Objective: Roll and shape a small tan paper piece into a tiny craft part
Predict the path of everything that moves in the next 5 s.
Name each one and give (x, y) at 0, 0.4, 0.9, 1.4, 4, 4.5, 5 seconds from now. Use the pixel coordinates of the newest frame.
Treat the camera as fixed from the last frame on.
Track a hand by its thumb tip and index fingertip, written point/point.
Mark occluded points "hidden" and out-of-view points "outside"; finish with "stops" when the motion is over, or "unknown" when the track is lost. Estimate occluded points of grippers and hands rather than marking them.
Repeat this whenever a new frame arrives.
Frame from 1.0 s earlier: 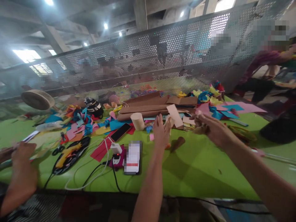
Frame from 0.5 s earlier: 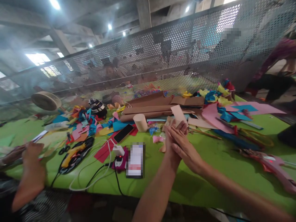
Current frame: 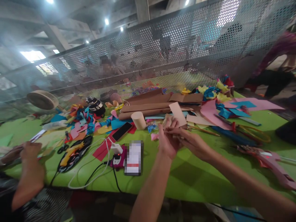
small brown paper cone: (182, 143) (183, 143) (185, 130) (183, 132) (183, 134) stops
small crumpled tan paper: (193, 123) (193, 123) (198, 123) (188, 127) (181, 129) hidden hidden
left hand: (159, 122)/(171, 116) (187, 147)/(179, 137) (188, 135)/(185, 130) (188, 136)/(184, 129) unknown
right hand: (177, 139)/(167, 132) (198, 121)/(195, 122) (200, 125)/(200, 119) (193, 130)/(190, 127) (184, 139)/(182, 136) (185, 140)/(182, 138) (184, 140)/(180, 136)

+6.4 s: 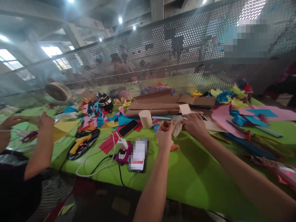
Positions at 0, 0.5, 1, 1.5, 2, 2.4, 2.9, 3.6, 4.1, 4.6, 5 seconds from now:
small brown paper cone: (165, 126) (178, 128) (175, 128) (182, 133) stops
creased tan paper piece: (177, 125) (189, 130) (189, 127) (186, 130) (184, 130) (187, 131) hidden hidden hidden hidden hidden
rectangular tan card: (185, 110) (199, 115) stops
left hand: (172, 124)/(171, 124) (188, 130)/(185, 129) (187, 130)/(184, 128) (186, 135)/(187, 134) (190, 136)/(186, 132) (192, 137)/(185, 135) (189, 139)/(187, 137) (190, 139)/(187, 136) (198, 138)/(188, 134) (193, 139)/(190, 134) (193, 141)/(186, 140)
right hand: (185, 123)/(180, 124) (193, 127)/(189, 123) (193, 130)/(190, 129) (190, 134)/(187, 133) (187, 137)/(183, 131) (193, 132)/(191, 132) (185, 140)/(182, 136) (188, 138)/(183, 134) (192, 137)/(185, 130) (190, 139)/(183, 134) (189, 140)/(183, 137)

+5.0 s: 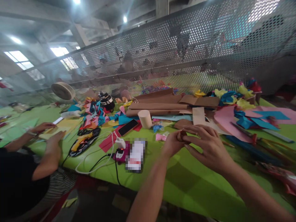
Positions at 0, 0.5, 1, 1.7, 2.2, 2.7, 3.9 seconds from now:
small brown paper cone: (181, 136) (181, 135) (181, 135) (181, 137) (156, 124) (160, 126) (180, 136)
small peach-tan paper piece: (177, 151) (177, 151) (177, 151) (177, 151) (177, 151) (188, 127) (193, 128)
left hand: (192, 143)/(185, 141) (192, 143)/(185, 141) (196, 142)/(186, 141) (197, 144)/(185, 141) (165, 122)/(160, 125) (170, 123)/(168, 125) (188, 139)/(185, 140)
right hand: (187, 142)/(181, 139) (188, 140)/(182, 138) (186, 142)/(180, 138) (185, 144)/(181, 142) (175, 154)/(170, 136) (191, 130)/(194, 131) (189, 132)/(190, 133)

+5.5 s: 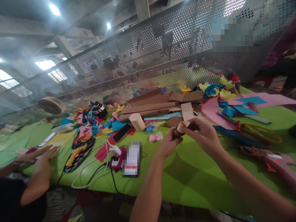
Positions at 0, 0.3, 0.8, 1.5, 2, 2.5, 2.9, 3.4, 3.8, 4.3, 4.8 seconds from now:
small brown paper cone: (177, 133) (179, 134) (176, 135) (176, 138) (175, 136) (174, 140) (173, 140) (175, 133) (175, 135) (176, 134) (175, 137)
small peach-tan paper piece: (183, 126) (181, 126) (178, 127) (179, 130) (178, 127) (178, 129) (176, 129) (177, 125) (178, 127) stops
left hand: (183, 140)/(181, 130) (185, 139)/(183, 130) (180, 131)/(180, 131) (179, 129)/(181, 132) (178, 129)/(179, 130) (173, 127)/(178, 131) (174, 127)/(176, 130) (175, 127)/(177, 131) (176, 127)/(179, 134) stops
right hand: (179, 127)/(184, 129) (179, 128)/(182, 129) (178, 130)/(179, 132) (182, 127)/(182, 127) (182, 126)/(184, 124) (179, 134)/(179, 136) (179, 132)/(179, 131) (178, 132)/(178, 135) (179, 135)/(176, 138) (180, 129)/(179, 128) (178, 133)/(177, 135)

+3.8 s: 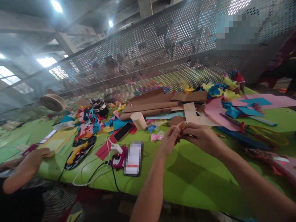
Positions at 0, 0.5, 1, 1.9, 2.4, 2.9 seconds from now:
left hand: (179, 127)/(181, 134) (181, 128)/(184, 127) (181, 127)/(182, 132) (177, 128)/(180, 135) stops
right hand: (182, 135)/(179, 138) (183, 128)/(182, 128) (181, 132)/(179, 134) (181, 135)/(179, 139) (181, 134)/(179, 138) (181, 132)/(181, 130)

